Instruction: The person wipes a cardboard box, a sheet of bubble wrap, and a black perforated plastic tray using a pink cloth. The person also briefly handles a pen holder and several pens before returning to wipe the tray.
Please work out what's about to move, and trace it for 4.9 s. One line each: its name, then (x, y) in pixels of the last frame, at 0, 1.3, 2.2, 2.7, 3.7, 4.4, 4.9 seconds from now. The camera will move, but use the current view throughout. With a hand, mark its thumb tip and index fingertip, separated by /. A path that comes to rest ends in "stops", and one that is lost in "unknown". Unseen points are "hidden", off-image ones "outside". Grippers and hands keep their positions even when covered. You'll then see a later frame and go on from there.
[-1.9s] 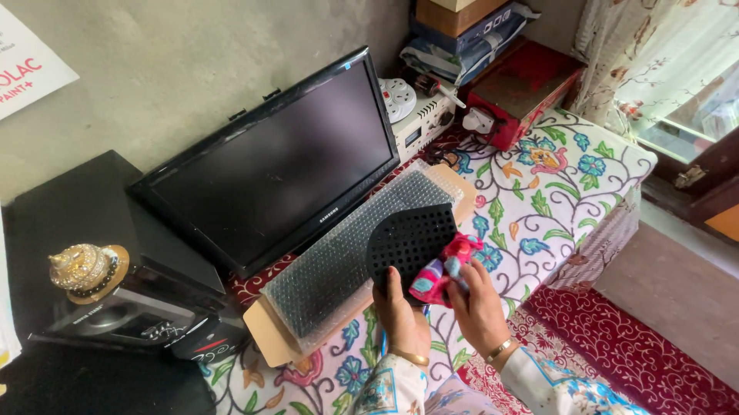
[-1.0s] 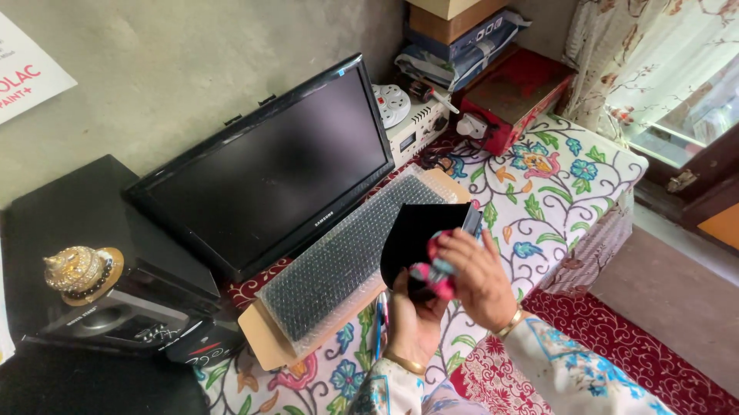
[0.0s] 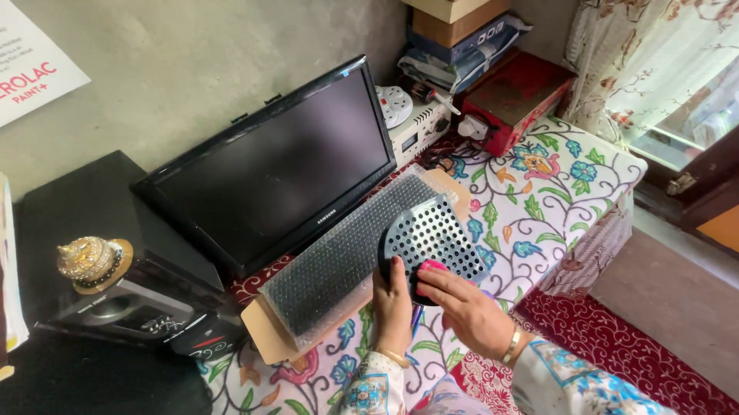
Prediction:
black perforated plastic holder: (431, 246) (453, 263) (433, 250) (431, 247) (433, 270) (440, 281) (435, 285)
pink patterned cloth: (432, 270) (423, 251) (448, 257) (437, 266) (479, 245) (441, 216) (450, 231)
left hand: (395, 260)/(393, 256) (404, 268)/(409, 258) (392, 257)/(397, 252) (390, 253)/(395, 250) (381, 253)/(388, 254) (403, 267)/(408, 263) (398, 267)/(397, 257)
right hand: (443, 301)/(425, 281) (422, 269)/(412, 251) (461, 280)/(447, 257) (450, 288)/(433, 266) (466, 257)/(461, 225) (449, 246)/(435, 219) (428, 263)/(418, 232)

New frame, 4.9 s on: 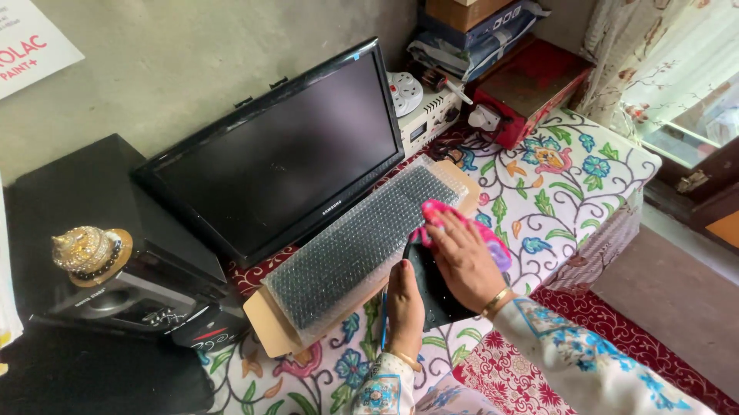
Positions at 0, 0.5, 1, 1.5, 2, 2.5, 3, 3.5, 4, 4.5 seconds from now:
black perforated plastic holder: (441, 282) (432, 276) (433, 279) (438, 271) (458, 274) (473, 244) (444, 248) (465, 253) (460, 257) (433, 266)
pink patterned cloth: (460, 228) (448, 234) (445, 241) (454, 254) (477, 262) (516, 273) (520, 293) (493, 273) (481, 270) (476, 272)
left hand: (404, 263)/(402, 252) (395, 262)/(397, 257) (397, 266)/(395, 261) (396, 265)/(397, 261) (414, 268)/(413, 261) (416, 255)/(420, 257) (412, 254)/(411, 261) (424, 267)/(433, 260) (414, 270)/(415, 263) (386, 272)/(390, 263)
right hand: (436, 260)/(426, 228) (434, 268)/(426, 235) (434, 273)/(422, 238) (439, 282)/(423, 247) (456, 290)/(444, 257) (505, 283)/(509, 242) (516, 281)/(519, 286) (475, 304)/(455, 277) (465, 299)/(445, 275) (465, 303)/(440, 278)

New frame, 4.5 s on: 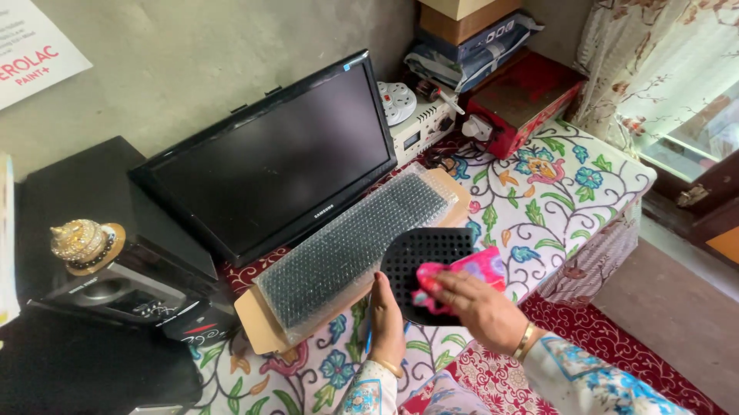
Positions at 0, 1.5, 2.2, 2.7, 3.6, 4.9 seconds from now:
black perforated plastic holder: (425, 270) (430, 265) (419, 255) (417, 266) (416, 290) (408, 276)
pink patterned cloth: (464, 276) (420, 243) (442, 234) (436, 240) (419, 235) (439, 223)
left hand: (378, 275)/(384, 267) (392, 274)/(406, 263) (380, 269)/(391, 259) (383, 278)/(392, 268) (407, 306)/(390, 282) (386, 315)/(373, 278)
right hand: (454, 307)/(429, 281) (438, 265)/(422, 238) (460, 261)/(442, 235) (451, 266)/(437, 236) (435, 255)/(413, 224) (445, 261)/(425, 231)

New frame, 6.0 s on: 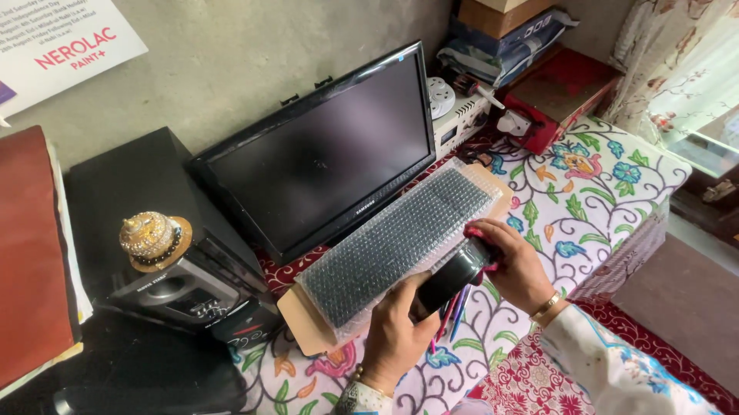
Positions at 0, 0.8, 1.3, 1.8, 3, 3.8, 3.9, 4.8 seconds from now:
black perforated plastic holder: (454, 274) (457, 284) (465, 277) (474, 279) (506, 269) (511, 260) (501, 264) (490, 277)
pink patterned cloth: (480, 242) (474, 270) (484, 273) (492, 268) (529, 259) (547, 229) (548, 248) (522, 244)
left hand: (432, 305)/(426, 273) (436, 301)/(424, 288) (443, 299)/(435, 274) (461, 300)/(444, 274) (477, 287)/(475, 260) (498, 284)/(482, 258) (489, 285)/(477, 258) (498, 294)/(484, 266)
right hand: (481, 263)/(470, 229) (456, 314)/(427, 287) (459, 321)/(431, 286) (468, 317)/(447, 279) (506, 301)/(494, 256) (545, 266)/(547, 215) (517, 286)/(514, 237) (505, 292)/(488, 252)

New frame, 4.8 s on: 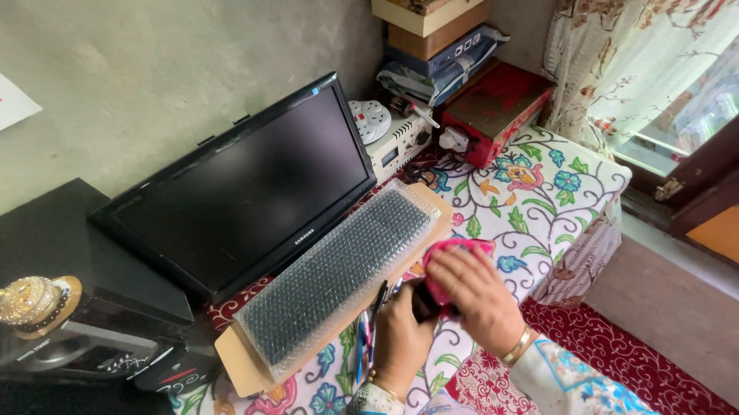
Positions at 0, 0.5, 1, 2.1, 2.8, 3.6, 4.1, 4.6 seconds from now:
black perforated plastic holder: (432, 293) (431, 295) (431, 289) (397, 278) (396, 292) (406, 288) (391, 278) (388, 278)
pink patterned cloth: (456, 259) (461, 265) (468, 259) (409, 260) (407, 262) (398, 245) (408, 262) (403, 262)
left hand: (440, 310)/(426, 282) (440, 313)/(426, 288) (431, 310)/(415, 279) (388, 305)/(379, 278) (362, 288)/(374, 277) (363, 281)/(375, 271) (344, 276)/(365, 268) (344, 278)/(365, 272)
right hand: (445, 308)/(421, 271) (445, 319)/(419, 281) (428, 313)/(400, 275) (382, 302)/(356, 277) (427, 266)/(410, 235) (402, 282)/(379, 265) (421, 304)/(391, 283) (413, 302)/(386, 283)

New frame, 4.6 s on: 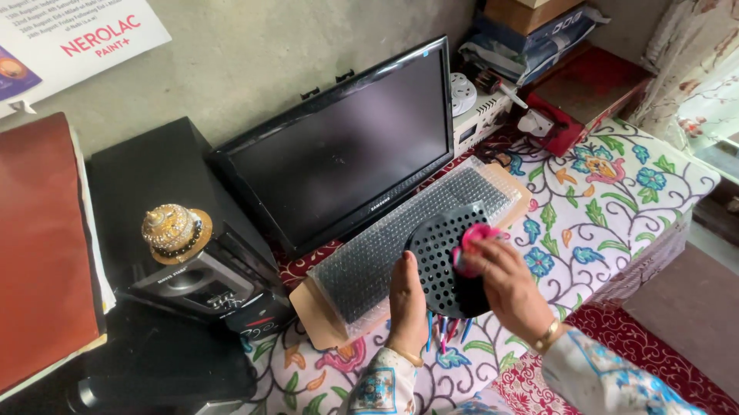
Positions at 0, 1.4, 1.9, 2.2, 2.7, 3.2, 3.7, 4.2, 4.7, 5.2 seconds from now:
black perforated plastic holder: (450, 261) (463, 249) (464, 249) (464, 240) (459, 236) (483, 245) (503, 270) (509, 275) (524, 272) (511, 272)
pink patterned cloth: (476, 246) (446, 263) (453, 267) (464, 251) (482, 276) (512, 274) (534, 236) (535, 233) (506, 248) (517, 245)
left hand: (407, 255)/(423, 253) (408, 253)/(417, 248) (415, 251)/(429, 247) (437, 254)/(433, 247) (425, 249)/(425, 236) (447, 258)/(445, 244) (470, 267)/(474, 264) (502, 287)/(493, 258) (502, 278)/(498, 260) (485, 285)/(474, 256)
right hand: (480, 287)/(457, 265) (462, 301)/(437, 276) (472, 308)/(442, 276) (482, 280)/(460, 253) (494, 306)/(471, 280) (518, 307)/(496, 285) (534, 268)/(514, 244) (540, 257)/(525, 225) (529, 277)/(499, 239) (519, 293)/(497, 265)

